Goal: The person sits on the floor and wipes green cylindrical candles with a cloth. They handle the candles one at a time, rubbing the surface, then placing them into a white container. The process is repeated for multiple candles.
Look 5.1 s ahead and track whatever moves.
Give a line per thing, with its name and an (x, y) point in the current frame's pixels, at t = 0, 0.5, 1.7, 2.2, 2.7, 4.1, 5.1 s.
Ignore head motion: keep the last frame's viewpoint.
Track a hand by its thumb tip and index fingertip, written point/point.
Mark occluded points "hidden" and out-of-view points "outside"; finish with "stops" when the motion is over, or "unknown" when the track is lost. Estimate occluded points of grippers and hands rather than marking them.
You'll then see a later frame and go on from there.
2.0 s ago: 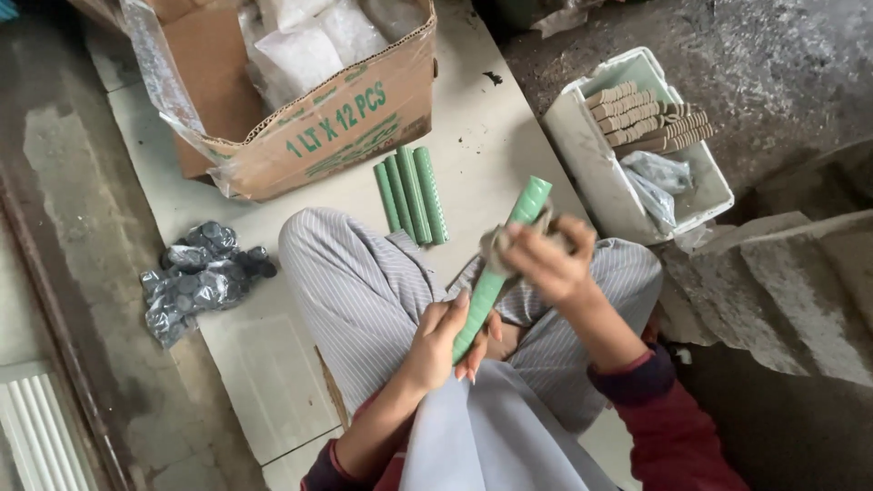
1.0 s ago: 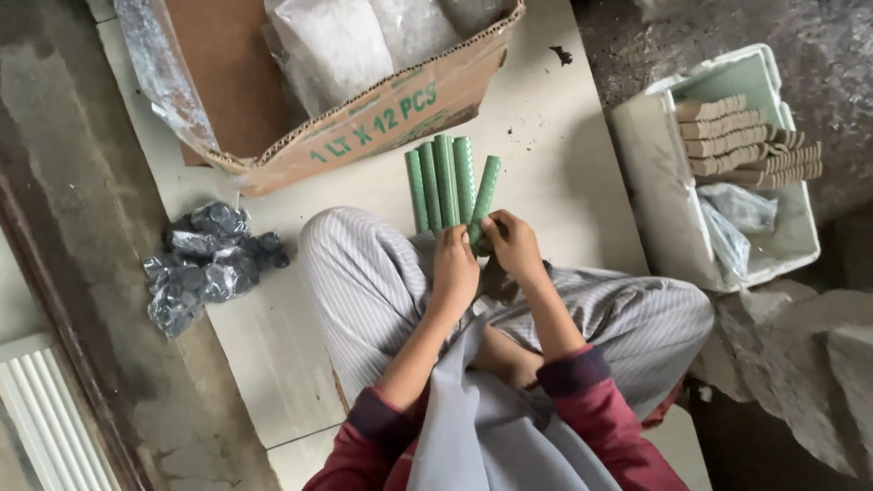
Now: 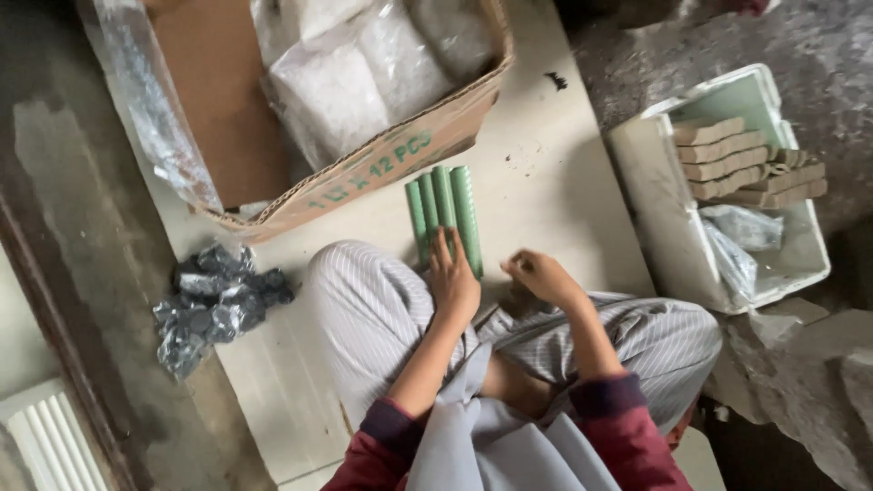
grey-brown wiping cloth: (518, 297) (561, 304) (555, 283) (654, 340) (604, 346) (611, 378) (582, 405)
green ribbed candle: hidden hidden outside (601, 300) (563, 429) (540, 368) (556, 466)
left hand: (466, 275)/(454, 230) (708, 142)/(720, 129) (765, 98)/(805, 21) (545, 379)/(538, 329) (510, 454)/(519, 445) outside/(487, 377) outside/(539, 433)
right hand: (505, 264)/(511, 262) (536, 275)/(531, 284) (558, 236)/(543, 240) (649, 360)/(671, 332) (606, 348)/(583, 327) (640, 346)/(618, 335) (556, 386)/(539, 372)

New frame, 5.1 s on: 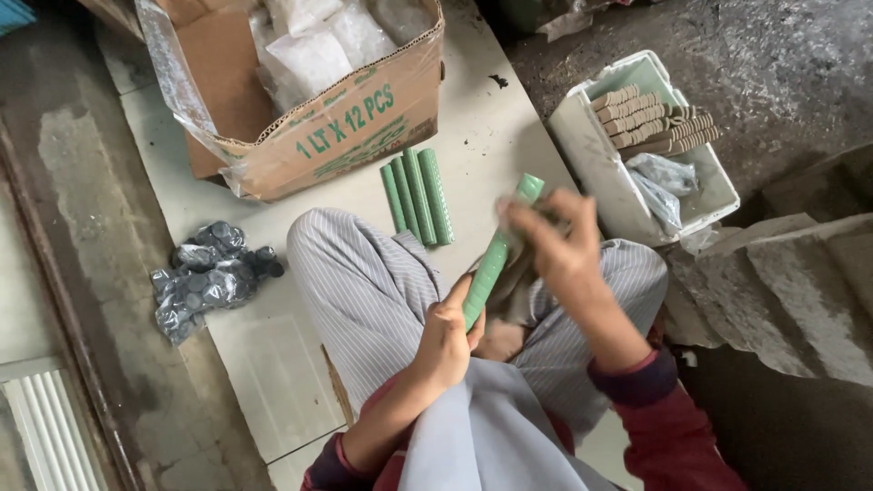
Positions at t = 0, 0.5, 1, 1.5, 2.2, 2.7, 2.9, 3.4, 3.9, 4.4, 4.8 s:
grey-brown wiping cloth: (527, 256) (482, 284) (589, 162) (459, 290) (469, 285) (476, 285) (477, 290) (483, 300) (545, 282) (530, 272) (537, 267)
green ribbed candle: (496, 256) (488, 233) (490, 266) (472, 233) (449, 200) (434, 192) stops
left hand: (441, 304)/(497, 291) (466, 272)/(475, 292) (468, 304)/(485, 297) (411, 283)/(453, 236) (438, 224)/(441, 223) (440, 227)/(429, 211) (442, 228)/(437, 208) (455, 229)/(437, 212) (515, 167)/(517, 152) (638, 87)/(620, 84) (642, 76)/(634, 77)
right hand: (505, 246)/(488, 232) (484, 279)/(467, 270) (628, 124)/(609, 106) (464, 297)/(442, 283) (450, 244)/(451, 247) (447, 233)/(449, 237) (448, 234)/(453, 239) (454, 255)/(453, 257) (530, 232)/(529, 243) (518, 224)/(515, 242) (526, 214)/(526, 236)

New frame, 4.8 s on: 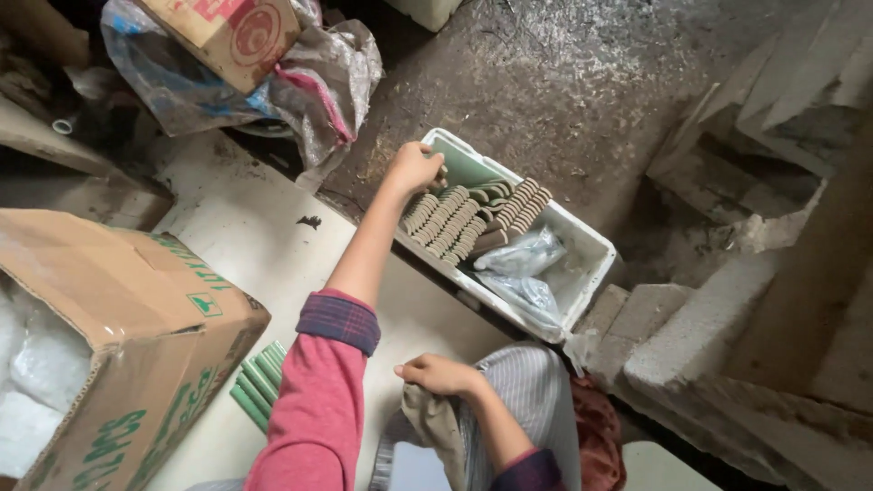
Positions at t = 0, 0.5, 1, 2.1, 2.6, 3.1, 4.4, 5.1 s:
grey-brown wiping cloth: (435, 426) (433, 411) (401, 432) outside outside outside outside outside
green ribbed candle: hidden (357, 201) outside outside outside outside outside outside
left hand: (440, 157)/(437, 154) (327, 261)/(312, 206) outside outside outside outside outside outside
right hand: (396, 369)/(413, 386) (396, 356)/(400, 359) (417, 419)/(412, 379) outside outside outside outside/(591, 436) outside

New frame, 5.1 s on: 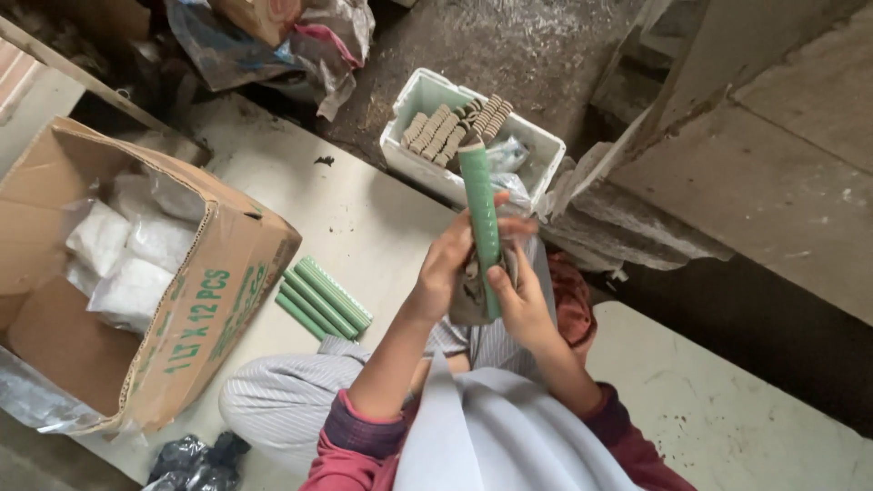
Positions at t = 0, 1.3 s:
green ribbed candle: (483, 232) (446, 253)
left hand: (476, 237)/(505, 192) (426, 226)/(455, 185)
right hand: (494, 263)/(488, 242) (456, 291)/(451, 267)

